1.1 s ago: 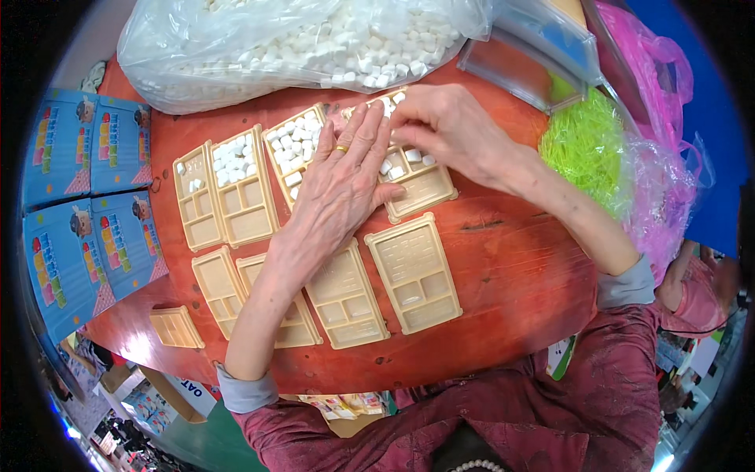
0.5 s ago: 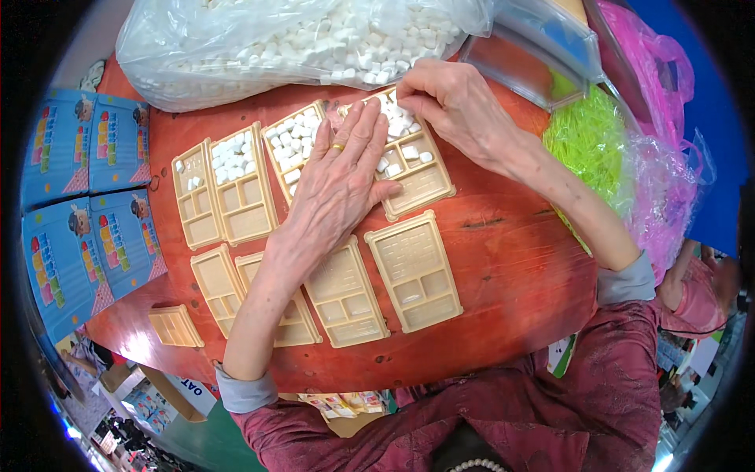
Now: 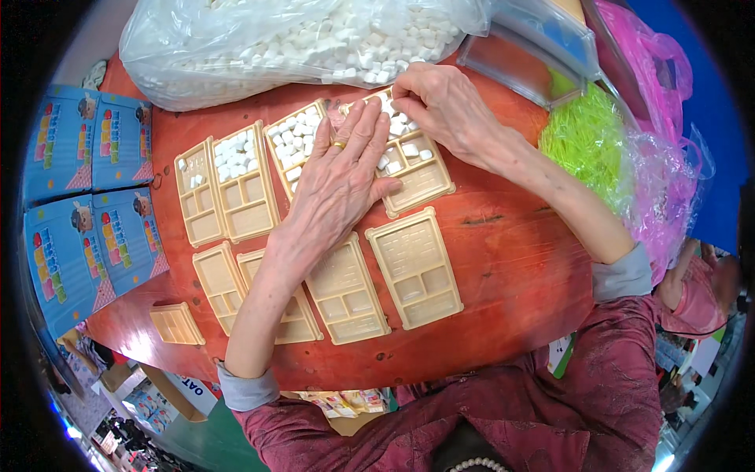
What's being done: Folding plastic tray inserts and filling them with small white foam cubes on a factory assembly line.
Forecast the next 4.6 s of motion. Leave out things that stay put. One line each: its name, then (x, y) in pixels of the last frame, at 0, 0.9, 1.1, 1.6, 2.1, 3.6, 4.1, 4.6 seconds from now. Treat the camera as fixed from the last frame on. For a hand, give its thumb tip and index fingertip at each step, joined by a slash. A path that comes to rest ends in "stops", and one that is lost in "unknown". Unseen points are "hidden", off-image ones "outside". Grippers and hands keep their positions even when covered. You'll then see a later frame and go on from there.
small white foam cubes: (396, 118) (392, 105) (392, 103) (371, 126) (384, 118) (390, 117) (401, 117) (404, 121)
right hand: (403, 100)/(408, 94) (410, 122)/(413, 114) (401, 127)/(407, 117) (372, 107)/(377, 94) (400, 108)/(404, 96) (394, 95)/(401, 93) (406, 92)/(403, 85) (410, 102)/(408, 95)

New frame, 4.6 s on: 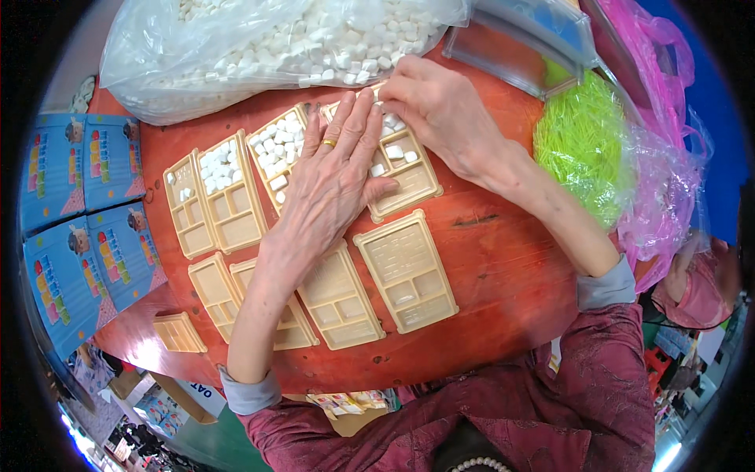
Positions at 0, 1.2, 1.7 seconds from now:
left hand: (391, 181)/(375, 108) (391, 185)/(378, 111) (396, 194)/(383, 121)
right hand: (393, 100)/(391, 93) (400, 116)/(407, 106) (406, 117)/(389, 97)

